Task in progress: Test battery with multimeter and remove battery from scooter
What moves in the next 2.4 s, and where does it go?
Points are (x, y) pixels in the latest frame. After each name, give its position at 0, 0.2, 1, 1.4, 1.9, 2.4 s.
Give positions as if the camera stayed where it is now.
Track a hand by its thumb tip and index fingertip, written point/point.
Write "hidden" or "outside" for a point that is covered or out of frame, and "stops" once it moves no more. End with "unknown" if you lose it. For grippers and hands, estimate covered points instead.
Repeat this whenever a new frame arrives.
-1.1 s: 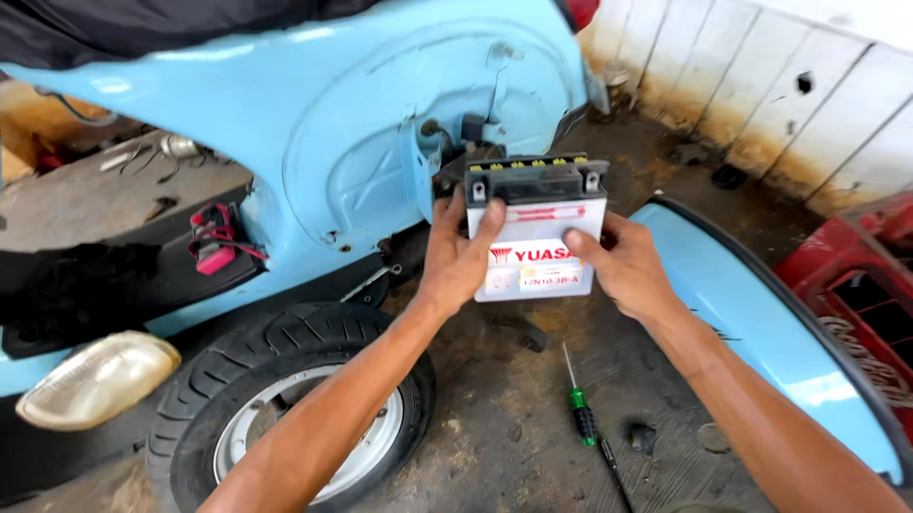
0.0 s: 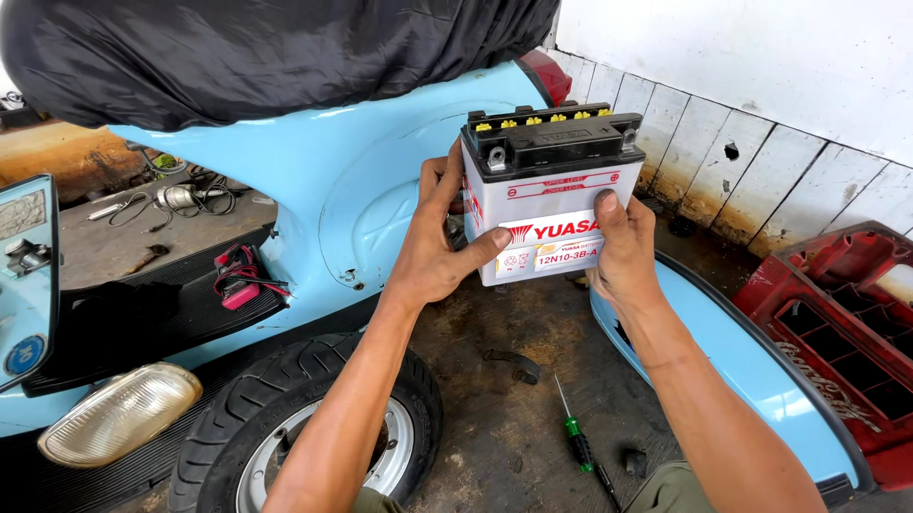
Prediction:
white Yuasa battery with black top: (551, 194) (545, 195) (553, 198) (560, 203) (574, 213) (543, 271)
left hand: (508, 234)/(462, 136) (505, 235)/(458, 139) (505, 236)/(461, 146) (532, 246)/(468, 160) (549, 263)/(489, 188) (508, 314)/(459, 230)
right hand: (603, 189)/(575, 191) (599, 190)/(571, 191) (608, 189)/(576, 191) (622, 186)/(578, 201) (640, 199)/(596, 210) (578, 290)/(572, 270)

